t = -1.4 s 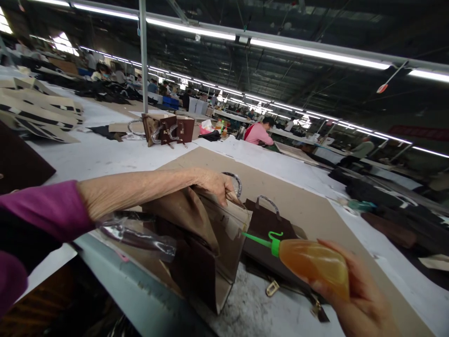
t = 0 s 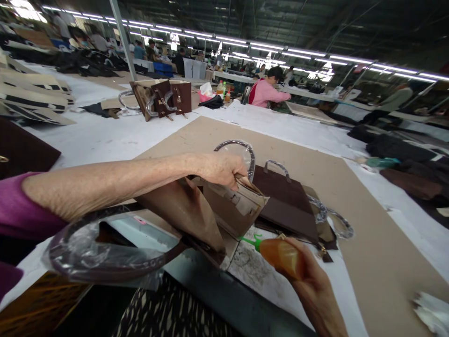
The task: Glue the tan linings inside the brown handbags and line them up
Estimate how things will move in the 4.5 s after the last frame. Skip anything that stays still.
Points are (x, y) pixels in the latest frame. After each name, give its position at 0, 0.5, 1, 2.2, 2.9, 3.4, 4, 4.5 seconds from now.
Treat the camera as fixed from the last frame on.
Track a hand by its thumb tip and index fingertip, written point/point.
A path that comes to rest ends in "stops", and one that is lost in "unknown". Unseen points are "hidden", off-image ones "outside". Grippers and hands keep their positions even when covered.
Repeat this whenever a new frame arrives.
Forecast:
amber glue bottle with green nozzle: (281, 256) (278, 254) (265, 229) (261, 240) (257, 259) (250, 277) (246, 301) (247, 300)
brown handbag with tan lining: (196, 213) (169, 245) (165, 235) stops
left hand: (234, 191)/(236, 193) (209, 193)/(214, 200) (202, 198)/(202, 199) (200, 201)/(201, 202) (200, 201)/(199, 202) (200, 201)/(199, 203) (200, 200)/(204, 199) (201, 199)/(204, 199)
right hand: (279, 262)/(284, 242) (284, 257)/(288, 240) (266, 230)/(274, 220) (263, 237)/(266, 228) (259, 257)/(260, 243) (252, 278)/(254, 257) (250, 304)/(247, 277) (252, 297)/(247, 280)

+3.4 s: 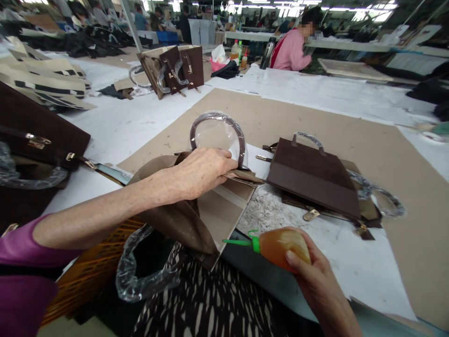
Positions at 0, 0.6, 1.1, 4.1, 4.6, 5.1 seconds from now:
amber glue bottle with green nozzle: (283, 249) (280, 270) (281, 269) (310, 101) (332, 99) (345, 117)
brown handbag with tan lining: (193, 204) (194, 204) (194, 205) hidden (199, 173) (231, 183)
right hand: (287, 250)/(285, 231) (287, 273)/(279, 249) (288, 267)/(279, 252) (346, 74)/(320, 89) (400, 59)/(352, 84) (433, 79)/(365, 98)

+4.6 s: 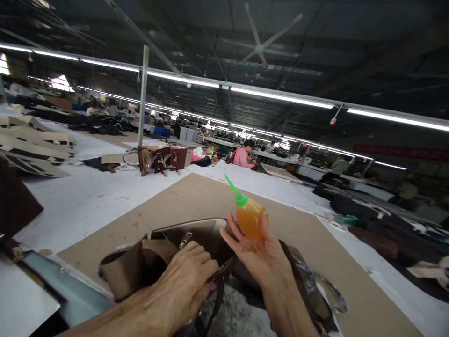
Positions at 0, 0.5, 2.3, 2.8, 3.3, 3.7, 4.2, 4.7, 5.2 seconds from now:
amber glue bottle with green nozzle: (250, 217) (254, 230) (293, 254) (297, 269) (280, 258) (274, 267) (275, 274) (279, 287) (277, 288)
brown handbag with tan lining: (175, 264) (201, 274) (184, 277) (177, 287) (171, 297) (167, 303) (167, 311) (163, 322) (164, 325)
left hand: (212, 283)/(210, 289) (172, 266)/(178, 252) (204, 209)/(199, 209) unknown
right hand: (264, 210)/(257, 211) (269, 222)/(260, 221) (309, 241)/(292, 235) (300, 270)/(301, 251) (278, 261)/(288, 241) (274, 274)/(282, 252) (273, 280)/(282, 255) (278, 296)/(285, 267) (276, 297)/(283, 267)

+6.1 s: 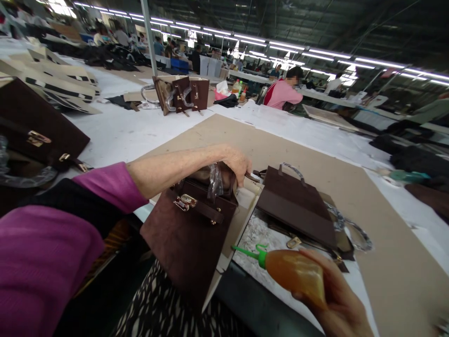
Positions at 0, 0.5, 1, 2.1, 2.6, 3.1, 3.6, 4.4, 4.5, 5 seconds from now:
amber glue bottle with green nozzle: (293, 273) (280, 287) (302, 263) (270, 212) (265, 222) (266, 228) (266, 232) (267, 253) (267, 256) (265, 273)
brown handbag with tan lining: (199, 232) (198, 231) (213, 186) (197, 182) (192, 189) (188, 200) stops
left hand: (239, 188)/(238, 186) (240, 189)/(242, 187) (255, 148)/(259, 146) (220, 181)/(228, 180) (213, 193)/(222, 192) (204, 210)/(212, 207) (202, 209)/(212, 209) stops
right hand: (292, 285)/(303, 253) (280, 301)/(287, 266) (310, 266)/(303, 242) (269, 214)/(277, 203) (265, 224)/(273, 212) (267, 228)/(272, 219) (269, 231)/(270, 222) (271, 254)/(270, 235) (270, 257)/(269, 237) (270, 273)/(266, 251)

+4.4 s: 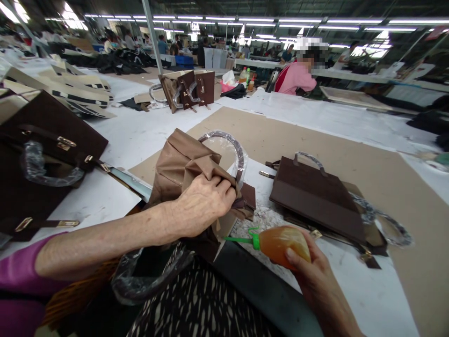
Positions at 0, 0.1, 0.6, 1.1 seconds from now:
amber glue bottle with green nozzle: (283, 246) (283, 249) (282, 266) (283, 265)
right hand: (287, 247)/(286, 228) (287, 250)/(285, 230) (287, 266)/(282, 244) (286, 259)/(281, 248)

